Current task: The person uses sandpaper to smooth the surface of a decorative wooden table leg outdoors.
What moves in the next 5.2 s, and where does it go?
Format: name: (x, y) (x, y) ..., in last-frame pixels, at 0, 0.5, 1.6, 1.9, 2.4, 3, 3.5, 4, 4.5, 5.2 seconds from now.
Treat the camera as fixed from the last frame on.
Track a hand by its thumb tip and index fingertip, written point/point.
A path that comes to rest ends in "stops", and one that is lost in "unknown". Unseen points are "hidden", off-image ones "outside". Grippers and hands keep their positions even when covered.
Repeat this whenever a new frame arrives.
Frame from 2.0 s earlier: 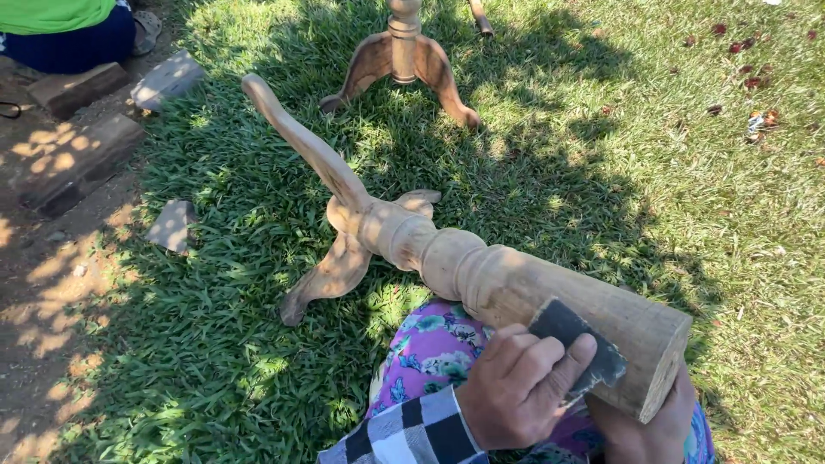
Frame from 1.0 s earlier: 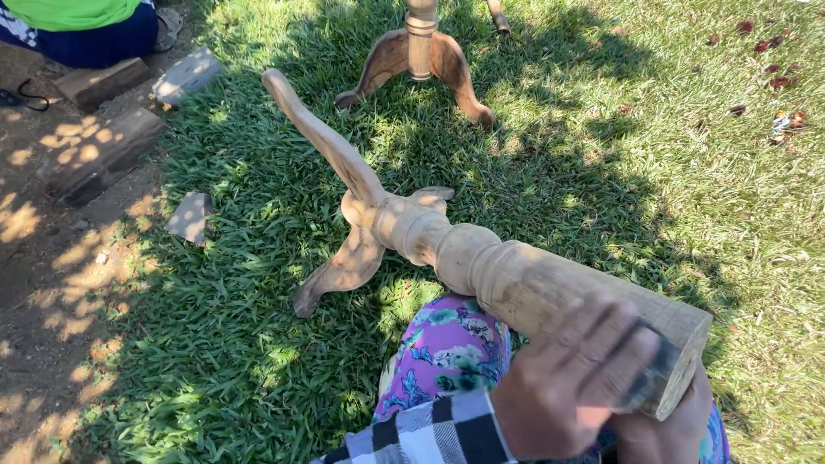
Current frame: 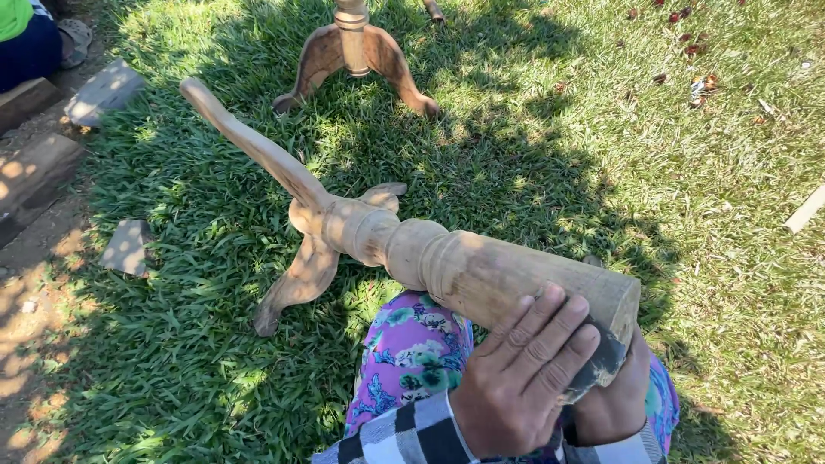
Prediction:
dark sandpaper piece: (593, 358) (460, 288) (511, 316) (497, 286) (491, 251) (601, 285) (589, 352) (576, 348) (569, 353) (568, 342)
wooden three-footed table leg: (418, 253) (417, 255) (427, 252) (420, 257) (421, 244) (434, 254) (456, 267) (448, 259) (440, 259) (438, 254)
left hand: (566, 371)/(583, 323) (479, 325)/(478, 273) (502, 338)/(511, 293) (492, 311)/(492, 263) (487, 273)/(493, 241) (577, 309)/(597, 269) (569, 368)/(585, 324) (573, 376)/(582, 344) (567, 368)/(575, 345) (546, 347)/(562, 308)
right hand: (624, 312)/(592, 281) (621, 307)/(590, 271) (633, 303)/(594, 273) (625, 307)/(588, 275) (622, 306)/(597, 276) (616, 320)/(587, 294) stops

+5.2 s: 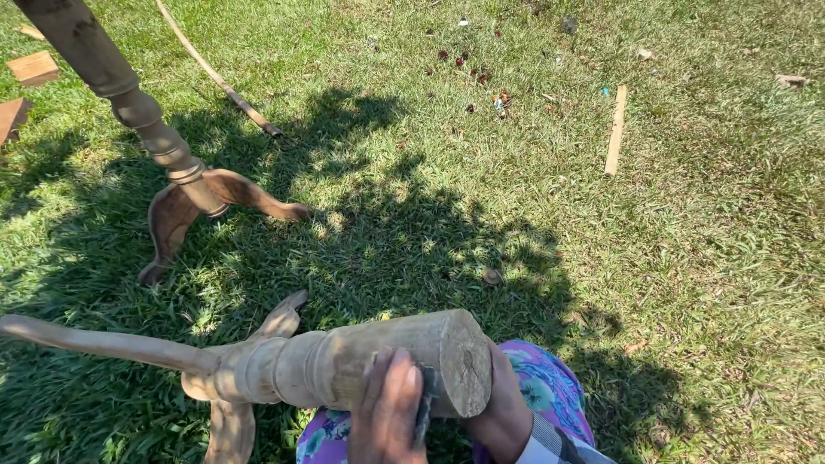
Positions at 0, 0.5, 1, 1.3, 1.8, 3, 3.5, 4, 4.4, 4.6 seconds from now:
dark sandpaper piece: (424, 392) (387, 341) (358, 318) (421, 305) (409, 288) (333, 381) (413, 378) (408, 375) (299, 373) (327, 335)
left hand: (410, 407)/(405, 366) (392, 367)/(385, 326) (369, 320)/(370, 325) (422, 310)/(410, 332) (412, 302)/(412, 313) (364, 413)/(317, 370) (430, 418)/(392, 378) (436, 424)/(388, 366) (350, 416)/(285, 352) (348, 347)/(327, 327)
right hand: (477, 336)/(445, 329) (472, 333)/(441, 324) (476, 333)/(445, 324) (477, 335)/(448, 328) (472, 325)/(443, 317) (492, 324)/(461, 318) unknown

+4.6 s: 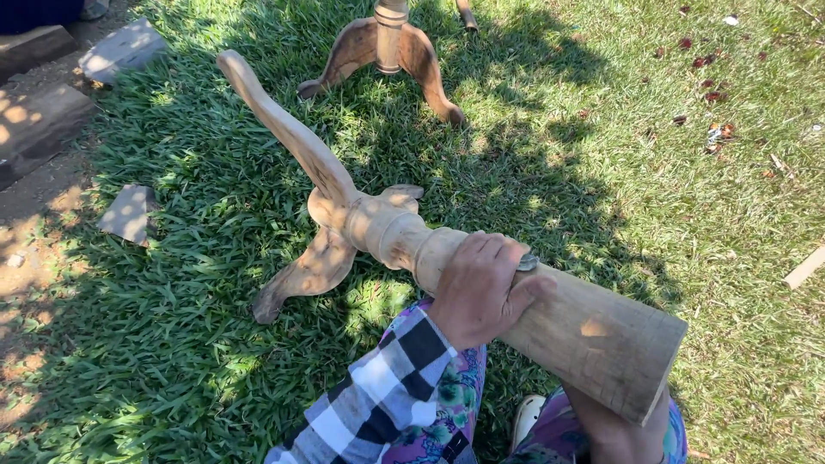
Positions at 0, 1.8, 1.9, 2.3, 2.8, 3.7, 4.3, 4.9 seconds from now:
dark sandpaper piece: (525, 262) (505, 263) (512, 261) (492, 273) (480, 289) (474, 301) (478, 285) (483, 284)
left hand: (551, 288)/(520, 253) (525, 298)/(500, 249) (534, 273)/(512, 251) (519, 310)/(490, 257) (497, 349)/(477, 285) (470, 328)/(474, 290) (474, 323)/(469, 262) (468, 313)/(483, 265)

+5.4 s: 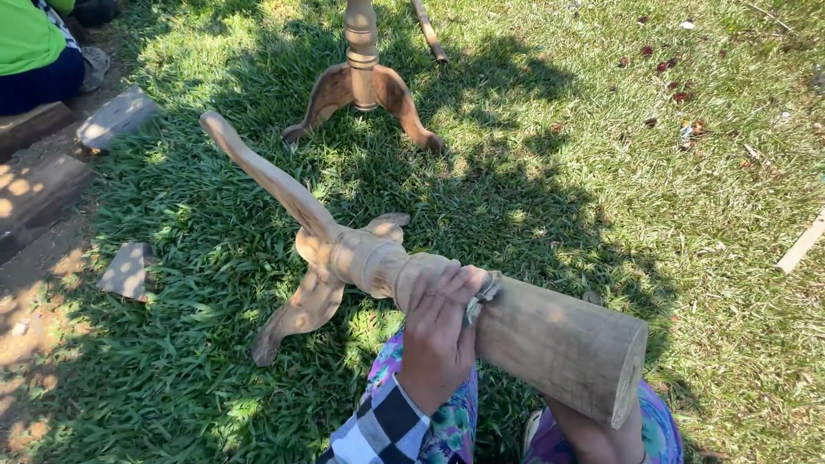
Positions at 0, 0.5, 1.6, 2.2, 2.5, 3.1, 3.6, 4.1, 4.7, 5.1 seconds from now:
dark sandpaper piece: (481, 294) (481, 299) (529, 278) hidden hidden hidden hidden hidden (513, 273) (490, 285)
wooden three-footed table leg: (416, 277) (414, 284) (415, 280) (439, 308) (462, 314) (443, 307) (455, 312) (448, 307) (410, 280) (413, 281)
left hand: (478, 321)/(482, 279) (472, 328)/(479, 283) (541, 282)/(518, 291) (523, 287)/(502, 282) (575, 300)/(550, 301) (527, 296)/(513, 294) (546, 293)/(533, 291) (542, 279)/(513, 290) (513, 277)/(499, 281) (505, 314)/(511, 276)
right hand: (615, 337)/(584, 310) (611, 338)/(579, 311) (606, 338)/(580, 310) (588, 348)/(579, 316) (593, 345)/(574, 320) (582, 350)/(572, 328) (600, 344)/(576, 323) (588, 349)/(573, 326) (600, 344)/(569, 321) (590, 346)/(568, 321)

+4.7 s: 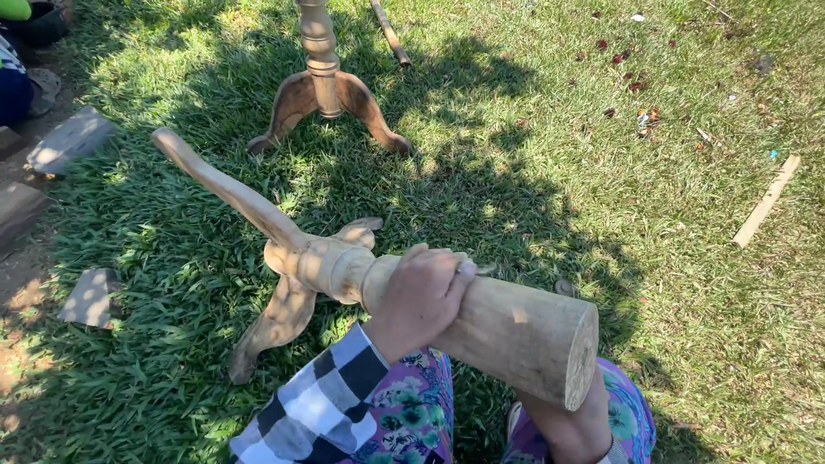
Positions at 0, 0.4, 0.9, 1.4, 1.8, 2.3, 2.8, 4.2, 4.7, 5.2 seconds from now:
dark sandpaper piece: (477, 269) (452, 283) (446, 295) (505, 320) (480, 304) (471, 287) (431, 291) (438, 281) (419, 253) (412, 261)
wooden three-footed table leg: (382, 281) (384, 282) (392, 281) (398, 287) (394, 286) (388, 282) (393, 273) (391, 272) hidden hidden
left hand: (476, 273)/(465, 278) (467, 311)/(473, 272) (454, 330)/(444, 279) (502, 361)/(496, 301) (489, 344)/(480, 287) (468, 305)/(462, 267) (428, 308)/(428, 274) (435, 301)/(429, 265) (413, 260)/(416, 243) (412, 270)/(413, 246)
right hand: (569, 335)/(539, 314) (559, 338)/(538, 314) (573, 330)/(542, 307) (582, 339)/(546, 314) (571, 326)/(536, 303) (575, 323)/(543, 300) (580, 322)/(550, 295) (570, 316)/(542, 296) unknown

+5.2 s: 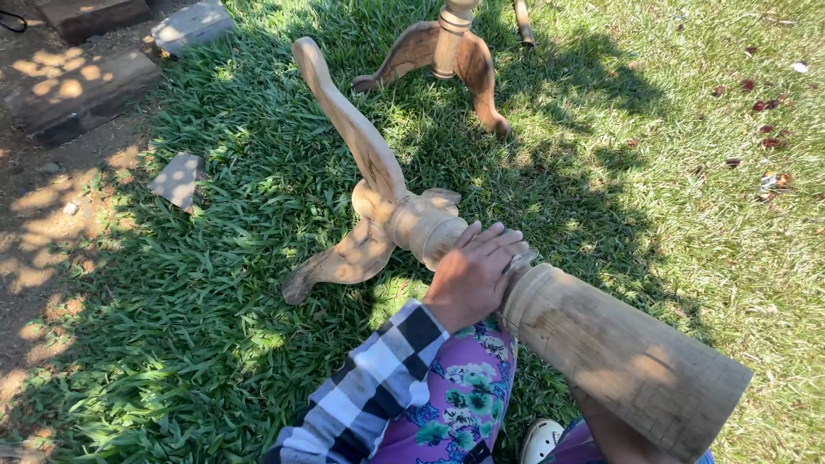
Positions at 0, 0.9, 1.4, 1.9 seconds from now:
dark sandpaper piece: (520, 262) (486, 274) (457, 262) (474, 243)
left hand: (517, 270)/(524, 246) (471, 289)/(490, 262) (456, 269)/(459, 257) (470, 254)/(460, 253)

